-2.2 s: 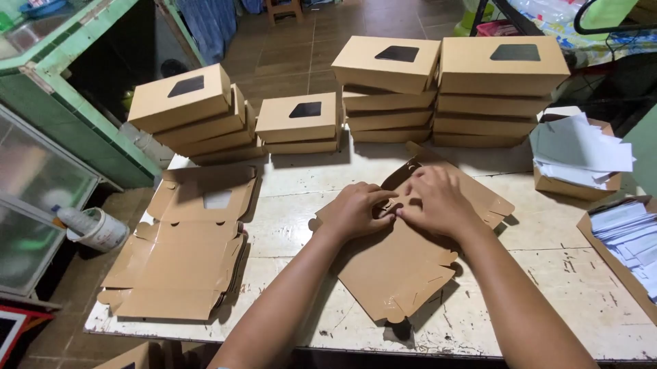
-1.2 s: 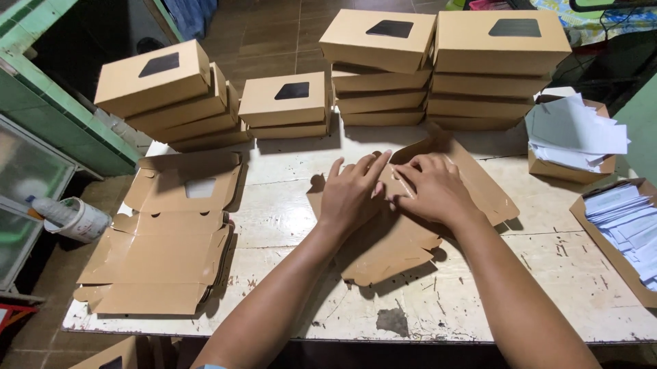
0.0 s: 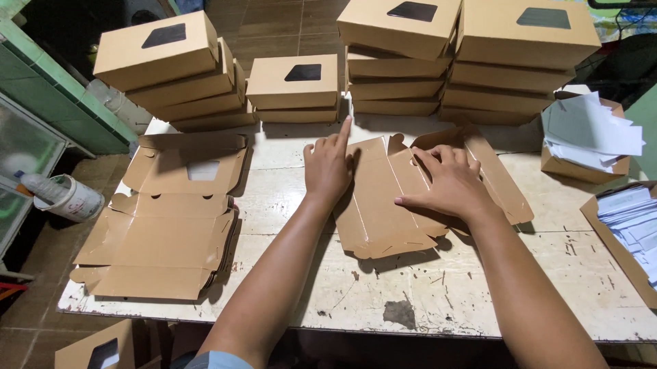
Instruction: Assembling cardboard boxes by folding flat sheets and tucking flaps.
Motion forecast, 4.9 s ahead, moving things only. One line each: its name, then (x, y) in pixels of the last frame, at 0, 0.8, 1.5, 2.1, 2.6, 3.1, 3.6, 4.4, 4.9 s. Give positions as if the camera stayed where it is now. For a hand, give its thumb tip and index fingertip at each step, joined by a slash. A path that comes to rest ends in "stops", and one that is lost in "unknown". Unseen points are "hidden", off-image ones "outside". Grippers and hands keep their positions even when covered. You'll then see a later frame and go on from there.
brown cardboard window box: (426, 193) (429, 184) (422, 188) (428, 187) (425, 181) (434, 173) (440, 178) (396, 226) (390, 219)
left hand: (348, 158)/(346, 119) (347, 177)/(361, 135) (329, 150)/(300, 109) (366, 170)/(373, 124) (353, 159)/(343, 99) (372, 152)/(377, 124) (394, 179)/(411, 153) (374, 157)/(383, 140) (374, 236)/(362, 191)
right hand: (396, 199)/(416, 153) (398, 193)/(425, 151) (389, 243)/(388, 181) (389, 234)/(389, 179) (406, 191)/(403, 175) (411, 193)/(404, 178) (413, 206)/(400, 186) (394, 231)/(387, 225) (443, 163)/(432, 178)

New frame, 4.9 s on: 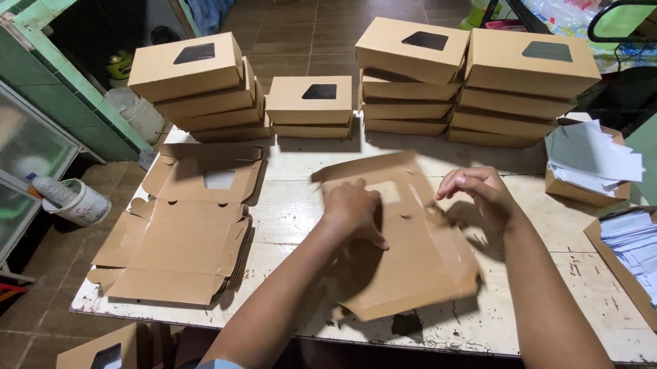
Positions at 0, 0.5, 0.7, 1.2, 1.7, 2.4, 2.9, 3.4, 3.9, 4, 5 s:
brown cardboard window box: (400, 234) (374, 216) (371, 214) (355, 211) (347, 209) (354, 209) (357, 213) (357, 209) stops
left hand: (384, 251)/(373, 206) (361, 211)/(331, 189) (358, 203)/(352, 174) (405, 210)/(413, 176) (390, 194)/(391, 197) (400, 194)/(403, 184) (406, 198)/(414, 189) (414, 196)/(419, 194) (415, 197)/(422, 195) (414, 198)/(423, 196) (415, 202)/(421, 189)
right hand: (454, 181)/(443, 195) (439, 185)/(438, 187) (432, 195)/(430, 193) (420, 197)/(414, 184) (427, 186)/(424, 183) (431, 185)/(420, 184) (433, 186)/(428, 196) (429, 194)/(430, 197) (431, 193)/(430, 199) (430, 193)/(430, 199) (429, 188)/(427, 196)

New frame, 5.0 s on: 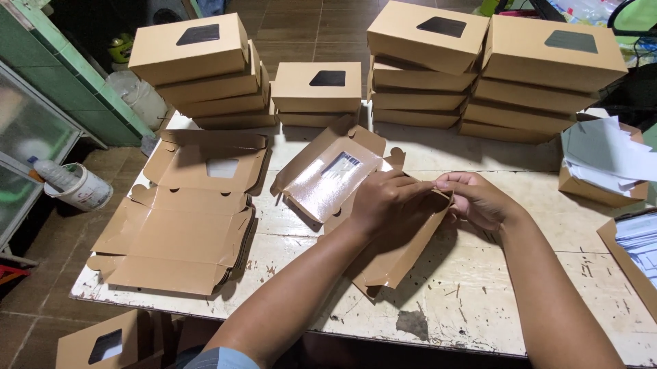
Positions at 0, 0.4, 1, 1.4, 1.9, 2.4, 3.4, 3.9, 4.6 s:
brown cardboard window box: (359, 201) (357, 202) (354, 203) (351, 204) (347, 202) (382, 188) (350, 181) (344, 184) (340, 185)
left hand: (424, 198)/(431, 184) (421, 192)/(426, 183) (419, 185)/(425, 175) (416, 184)/(424, 163) (423, 187)/(434, 159) (410, 296)/(425, 245) (385, 219)/(390, 216) (388, 191)/(388, 194) (391, 201)/(392, 206)
right hand: (438, 183)/(436, 191) (446, 183)/(439, 188) (442, 192)/(434, 186) (430, 192)/(431, 185) (430, 179)/(430, 176) (463, 169)/(456, 162) (425, 209)/(421, 208) (431, 200)/(427, 199) (411, 211)/(412, 216)

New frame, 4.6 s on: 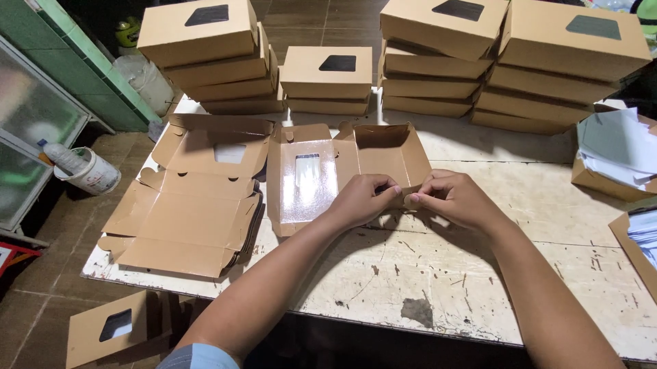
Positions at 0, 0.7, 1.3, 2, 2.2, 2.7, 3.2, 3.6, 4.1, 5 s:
brown cardboard window box: (347, 172) (350, 169) (350, 171) (354, 172) (354, 174) (376, 132) (364, 134) (377, 133) (414, 119) (459, 181)
left hand: (398, 189)/(399, 195) (397, 182)/(400, 188) (403, 192)/(402, 193) (407, 198)/(402, 201) (409, 203)/(403, 199) (440, 247)/(418, 255) (370, 176)/(391, 171) (379, 185)/(397, 182) (407, 183)/(409, 167) (403, 183)/(415, 154)
right hand: (418, 200)/(420, 205) (422, 200)/(428, 179) (422, 203)/(426, 191) (417, 205)/(415, 188) (414, 208)/(410, 200) (436, 179)/(439, 177) (419, 190)/(427, 190) (417, 197)/(415, 199) (413, 196)/(410, 194) (419, 195)/(434, 196)

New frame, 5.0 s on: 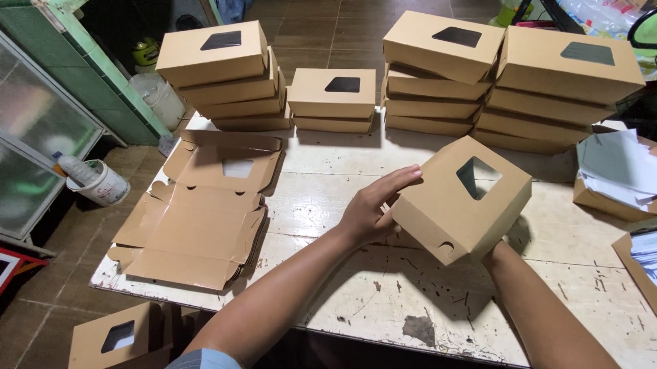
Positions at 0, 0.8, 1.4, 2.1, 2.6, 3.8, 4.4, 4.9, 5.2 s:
brown cardboard window box: (462, 200) (469, 198) (474, 199) (444, 179) (398, 148) (401, 155) (389, 153) (376, 162) (377, 163)
left hand: (406, 202)/(418, 173) (401, 190)/(413, 160) (411, 202)/(418, 172) (365, 171)/(381, 156) (343, 165)/(363, 186) (386, 181)/(383, 151) (420, 214)/(433, 194) (414, 201)/(404, 183) (417, 206)/(410, 181)
right hand: (422, 213)/(437, 214) (423, 242)/(432, 233) (400, 231)/(405, 212) (388, 235)/(385, 206) (470, 181)/(464, 176) (457, 176)/(457, 154) (448, 181)/(448, 160) (433, 198)/(430, 172) (428, 202)/(429, 174)

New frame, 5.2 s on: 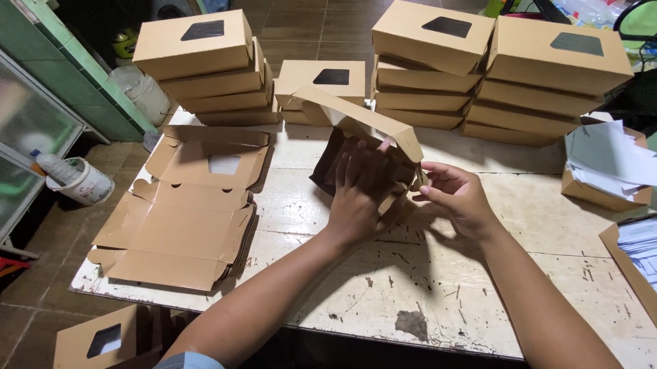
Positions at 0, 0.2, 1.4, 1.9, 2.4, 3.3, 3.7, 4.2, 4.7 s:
brown cardboard window box: (366, 156) (367, 156) (369, 156) (378, 142) (389, 142) (393, 153) (384, 158) stops
left hand: (407, 199)/(399, 174) (407, 199)/(400, 175) (406, 198)/(402, 192) (405, 199)/(400, 184) (406, 204)/(401, 197) (398, 216)/(396, 211) (390, 221)/(381, 211) (394, 212)/(385, 212) (410, 214)/(386, 198)
right hand: (418, 195)/(418, 166) (416, 194)/(419, 164) (417, 186)/(417, 170) (416, 190)/(413, 179) (410, 198)/(412, 181) (440, 180)/(432, 159) (440, 177)/(424, 164) (430, 180)/(430, 167) (430, 186)/(433, 179)

